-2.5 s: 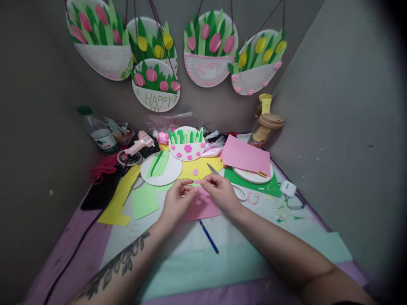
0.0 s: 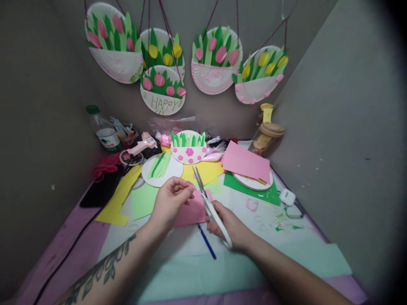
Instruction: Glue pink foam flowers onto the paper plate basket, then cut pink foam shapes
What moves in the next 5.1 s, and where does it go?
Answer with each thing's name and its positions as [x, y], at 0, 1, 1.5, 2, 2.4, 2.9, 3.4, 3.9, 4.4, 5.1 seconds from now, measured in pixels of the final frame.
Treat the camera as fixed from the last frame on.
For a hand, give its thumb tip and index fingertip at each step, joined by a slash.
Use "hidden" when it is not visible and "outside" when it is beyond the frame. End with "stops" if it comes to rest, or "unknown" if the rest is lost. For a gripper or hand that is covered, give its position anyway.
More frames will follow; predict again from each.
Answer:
white-handled scissors: [209, 206] [203, 211] [200, 211] [200, 210] [201, 210] stops
right hand: [205, 229]/[208, 217] [196, 236]/[201, 222] [194, 237]/[200, 224] [194, 234]/[199, 224] [200, 237]/[200, 223] [198, 235]/[200, 222] [199, 237]/[202, 223] [201, 236]/[205, 224] stops

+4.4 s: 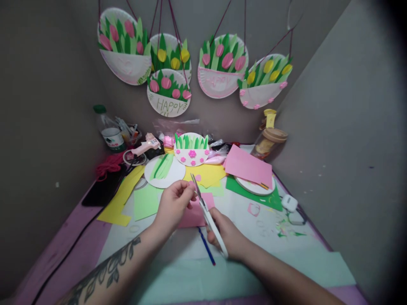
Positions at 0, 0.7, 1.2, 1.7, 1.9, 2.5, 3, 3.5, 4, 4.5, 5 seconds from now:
white-handled scissors: [207, 213] [207, 212] [208, 212] [208, 212] [208, 212] [210, 213] [210, 214] [224, 193] [224, 191] [232, 195] [232, 195]
left hand: [196, 186]/[195, 194] [196, 187]/[195, 194] [199, 188]/[198, 197] [197, 188]/[196, 199] [197, 189]/[196, 200] [198, 192]/[196, 202] [196, 196]/[194, 204] [194, 196]/[194, 201] [194, 186]/[191, 188] [198, 190]/[196, 194] [198, 191]/[196, 196]
right hand: [205, 240]/[209, 227] [202, 239]/[209, 227] [205, 239]/[208, 225] [205, 240]/[211, 227] [204, 243]/[211, 227] [214, 241]/[215, 227] [215, 243]/[217, 228] [222, 208]/[229, 205] [232, 198]/[234, 198] [196, 186]/[197, 188] [199, 181]/[200, 183]

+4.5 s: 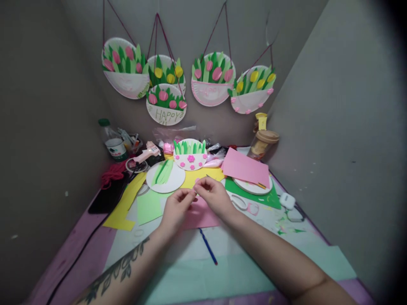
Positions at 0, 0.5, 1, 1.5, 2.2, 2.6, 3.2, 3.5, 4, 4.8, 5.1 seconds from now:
small pink foam petal: [195, 189] [194, 189] [191, 190] [187, 189] [189, 188] [189, 188] [188, 188] [188, 189] [187, 187] stops
small pink foam petal: [197, 180] [197, 180] [197, 180] [195, 182] [190, 186] [189, 186] [188, 186] stops
left hand: [197, 192]/[196, 196] [197, 193]/[196, 198] [192, 189]/[190, 194] [189, 189]/[186, 189] [189, 189]/[187, 190] [189, 189]/[186, 191] [189, 188]/[190, 193] [191, 191]/[191, 196] [189, 187]/[190, 194] [187, 186]/[187, 192] [188, 186]/[187, 191]
right hand: [195, 188]/[196, 190] [197, 183]/[199, 186] [201, 183]/[198, 183] [199, 182]/[199, 180] [194, 184]/[192, 182] [192, 184]/[192, 182] stops

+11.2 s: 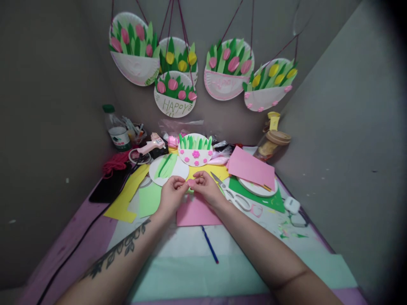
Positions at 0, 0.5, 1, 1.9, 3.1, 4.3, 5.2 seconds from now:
left hand: [191, 183]/[184, 182] [191, 182]/[183, 181] [190, 182]/[183, 181] [189, 184]/[183, 182] [118, 186]/[103, 181] [123, 181]/[105, 175] [114, 183]/[113, 169]
right hand: [190, 182]/[195, 177] [191, 183]/[198, 177] [192, 183]/[199, 178] [189, 184]/[196, 179] [193, 177]/[199, 176] stops

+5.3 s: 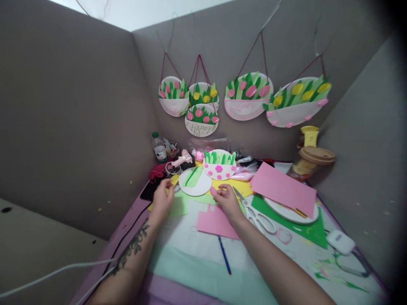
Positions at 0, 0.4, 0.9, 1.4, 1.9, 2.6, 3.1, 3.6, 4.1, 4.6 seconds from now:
left hand: [172, 188]/[172, 181] [209, 197]/[210, 190] [159, 173]/[161, 170] [160, 173]/[160, 172] [213, 188]/[213, 191] [211, 189]/[210, 193] [212, 189]/[210, 194] [213, 190]/[211, 196] [215, 193]/[215, 199] [216, 192]/[214, 198]

